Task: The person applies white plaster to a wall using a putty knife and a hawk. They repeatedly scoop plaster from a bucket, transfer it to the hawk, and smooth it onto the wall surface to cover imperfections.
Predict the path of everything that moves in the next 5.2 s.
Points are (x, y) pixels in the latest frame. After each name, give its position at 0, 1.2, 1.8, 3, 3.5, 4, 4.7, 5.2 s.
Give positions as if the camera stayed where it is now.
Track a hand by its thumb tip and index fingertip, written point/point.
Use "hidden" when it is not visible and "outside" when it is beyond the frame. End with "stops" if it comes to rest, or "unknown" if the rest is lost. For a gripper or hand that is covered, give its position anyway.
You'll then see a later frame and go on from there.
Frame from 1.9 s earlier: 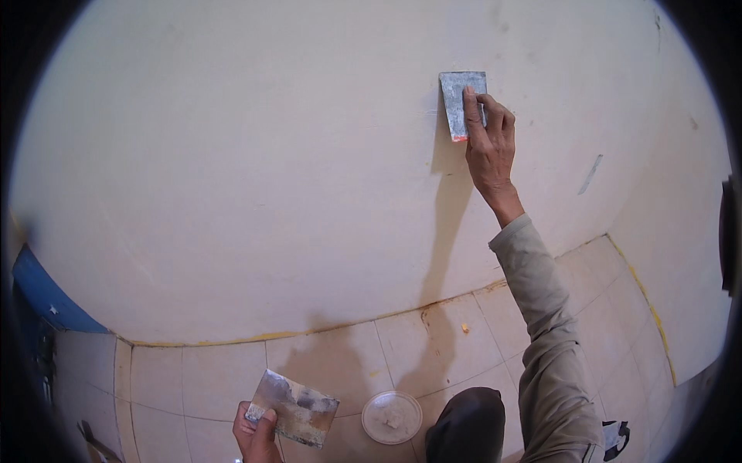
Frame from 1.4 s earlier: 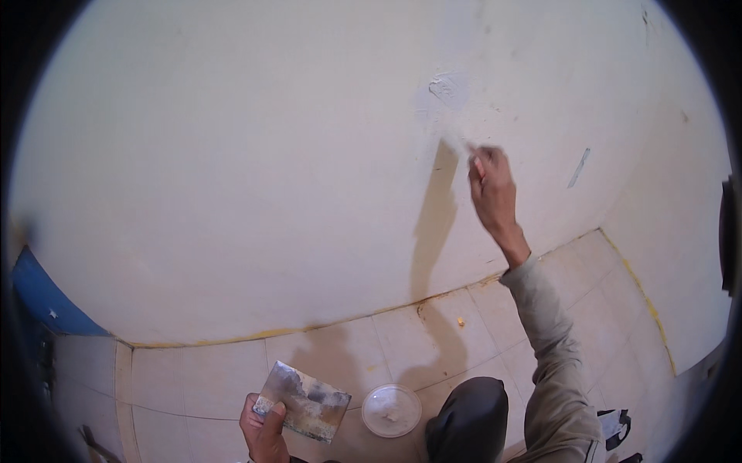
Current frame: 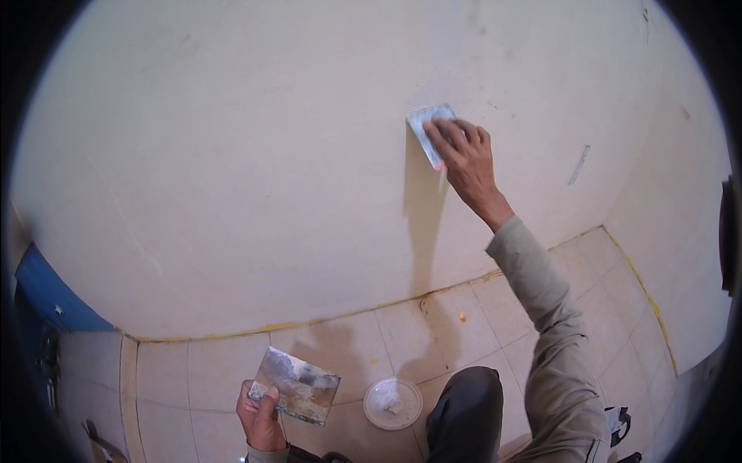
small putty knife with red edge: (434, 133) (422, 153) (426, 127) (451, 139) (453, 157) outside outside outside
left hand: (274, 392)/(265, 393) (272, 390)/(263, 389) (270, 389)/(263, 389) (272, 390)/(265, 389) (272, 392)/(265, 381) (281, 380)/(274, 374) stops
right hand: (447, 146)/(431, 125) (439, 165)/(424, 144) (424, 141)/(429, 121) (455, 148)/(443, 127) (471, 156)/(453, 143) outside outside outside

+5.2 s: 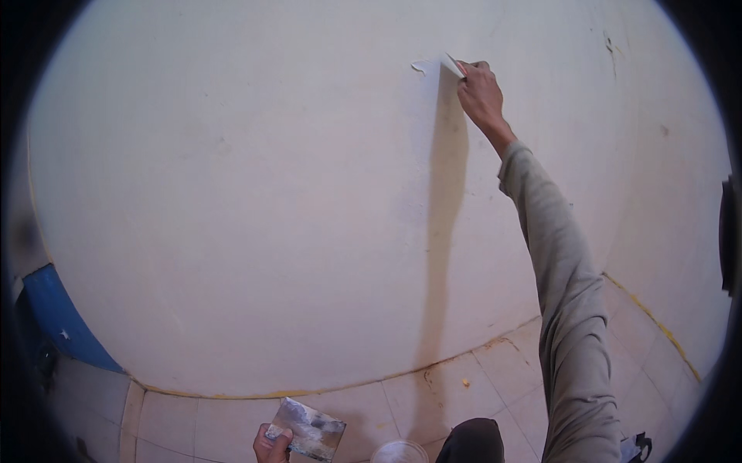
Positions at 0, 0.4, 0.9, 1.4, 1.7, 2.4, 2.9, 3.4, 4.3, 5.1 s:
small putty knife with red edge: (456, 67) (429, 141) (420, 102) (419, 144) (445, 197) (432, 177) outside hidden outside outside
wide metal scraper plate (hawk): (307, 429) (308, 432) (302, 430) (301, 430) (308, 426) (314, 387) outside hidden hidden hidden
left hand: (290, 433)/(284, 430) (288, 436)/(283, 432) (285, 434)/(279, 428) (284, 434)/(279, 428) (287, 434)/(282, 426) (295, 390)/(306, 384) outside/(265, 20) unknown
right hand: (465, 83)/(457, 65) (447, 145)/(427, 127) (441, 114)/(423, 99) (437, 144)/(413, 137) (464, 196)/(443, 193) (440, 184)/(430, 191) outside unknown

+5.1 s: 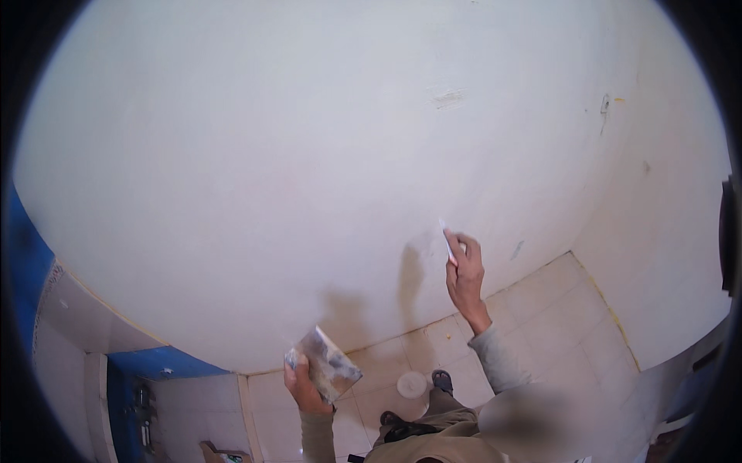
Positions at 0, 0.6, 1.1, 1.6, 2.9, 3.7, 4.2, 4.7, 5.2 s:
small putty knife with red edge: (449, 243) (420, 142) (410, 148) (422, 120) (430, 132) (464, 83) (418, 136) (446, 147) (448, 139)
wide metal scraper plate (hawk): (326, 365) (306, 405) (302, 393) (291, 404) (302, 402) (307, 400) (308, 392) (314, 404) (332, 382)
left hand: (301, 359)/(303, 348) (288, 409)/(288, 399) (281, 397)/(287, 384) (273, 411)/(277, 407) (285, 404)/(286, 394) (289, 402)/(293, 395) (293, 393)/(291, 384) (296, 406)/(296, 393) (313, 380)/(315, 373)
right hand: (456, 257)/(449, 230) (418, 156)/(417, 131) (406, 160)/(410, 134) (418, 135)/(424, 111) (421, 142)/(427, 118) (450, 101)/(463, 78) (409, 151)/(415, 124) (446, 159)/(447, 137) (444, 150)/(439, 131)

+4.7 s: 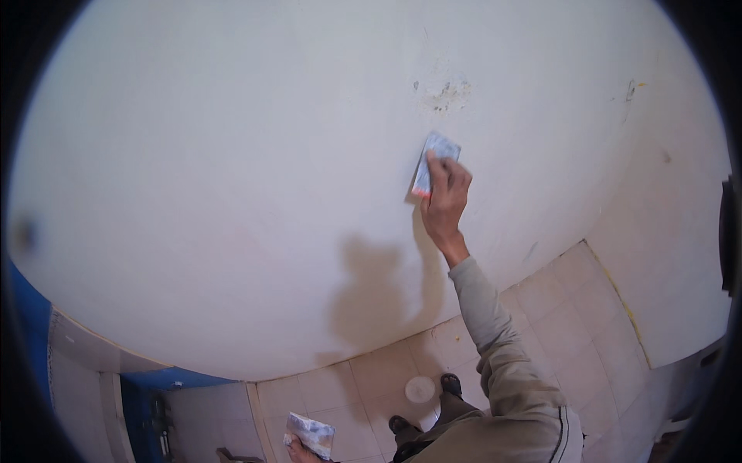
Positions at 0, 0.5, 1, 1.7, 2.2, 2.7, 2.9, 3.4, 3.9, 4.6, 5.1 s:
small putty knife with red edge: (435, 164) (435, 158) (425, 133) (437, 135) (418, 84) (441, 19) (411, 103) (483, 83) (434, 144) (511, 114) (444, 241)
wide metal scraper plate (hawk): (311, 435) (324, 421) (328, 420) (324, 412) (320, 408) (321, 409) (319, 409) (312, 420) (312, 409) (307, 411) (302, 406)
left hand: (293, 439)/(293, 424) (304, 421)/(306, 411) (308, 419)/(307, 410) (306, 416)/(307, 405) (301, 410)/(302, 399) (303, 414)/(303, 401) (303, 413)/(301, 400) (298, 422)/(295, 409) (293, 411)/(296, 402) (288, 416)/(290, 406) (283, 408)/(285, 398)
right hand: (436, 178)/(435, 152) (431, 171)/(422, 148) (421, 147)/(410, 119) (420, 148)/(424, 121) (410, 104)/(417, 67) (438, 49)/(437, 19) (410, 115)/(407, 89) (462, 95)/(490, 76) (424, 160)/(435, 133) (515, 114)/(519, 116) (462, 245)/(447, 239)

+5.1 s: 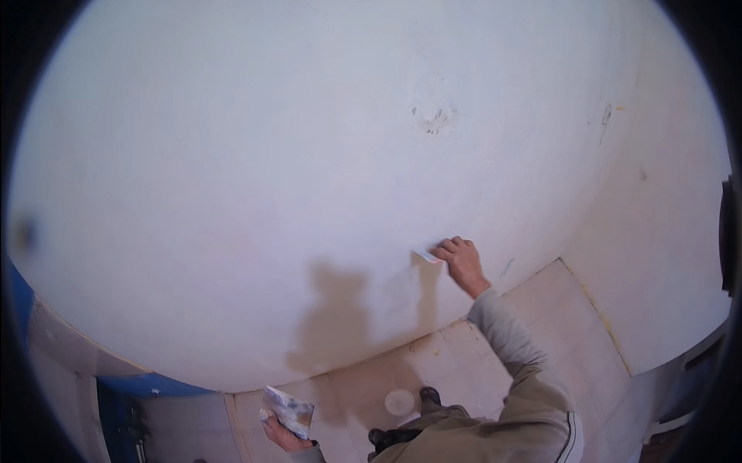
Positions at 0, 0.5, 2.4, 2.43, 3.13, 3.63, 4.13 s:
small putty knife with red edge: (430, 252) (439, 228) (433, 199) (433, 205) (432, 209) (425, 198) (433, 195)
wide metal scraper plate (hawk): (289, 411) (301, 393) (297, 405) (296, 403) (302, 399) stops
left hand: (270, 412)/(271, 403) (279, 394)/(278, 379) (278, 404)/(275, 394) (278, 402)/(274, 393) (283, 397)/(277, 387) (281, 398)/(279, 392) (282, 398)/(282, 395)
right hand: (447, 256)/(433, 250) (451, 238)/(435, 226) (431, 214)/(429, 187) (432, 219)/(429, 192) (428, 218)/(433, 184) (427, 207)/(426, 174) (431, 204)/(430, 172)

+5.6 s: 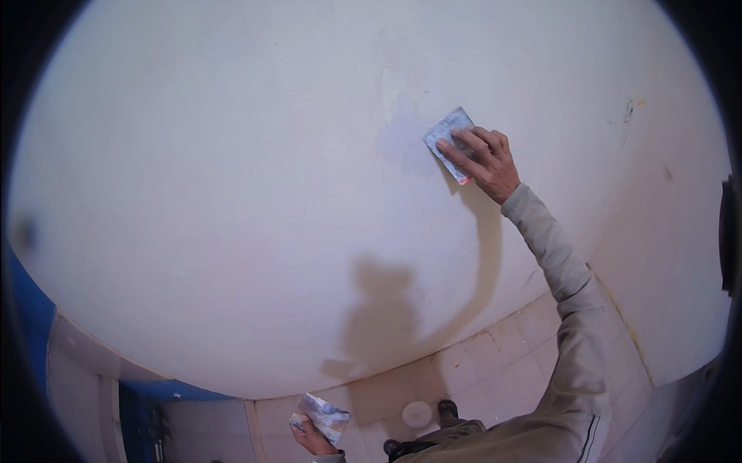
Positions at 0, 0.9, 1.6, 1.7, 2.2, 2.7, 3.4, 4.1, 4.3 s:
small putty knife with red edge: (454, 144) (464, 180) (425, 402) (427, 410) (422, 423) (424, 424) (395, 418) (334, 401) (345, 398)
wide metal scraper plate (hawk): (322, 418) (322, 423) (361, 432) (367, 435) (397, 437) (406, 436) (390, 429) (320, 407) (316, 404)
left hand: (304, 417)/(304, 415) (305, 420)/(304, 416) (344, 429)/(348, 424) (352, 433)/(357, 428) (386, 438)/(392, 435) (395, 435)/(400, 432) (378, 426)/(382, 424) (304, 403)/(310, 403) (300, 404)/(298, 398)
right hand: (468, 163)/(447, 147) (465, 197)/(455, 169) (423, 401)/(423, 403) (426, 411)/(427, 414) (422, 426)/(418, 424) (430, 430)/(425, 428) (401, 418)/(393, 416) (354, 410)/(330, 402) (364, 406)/(337, 401)

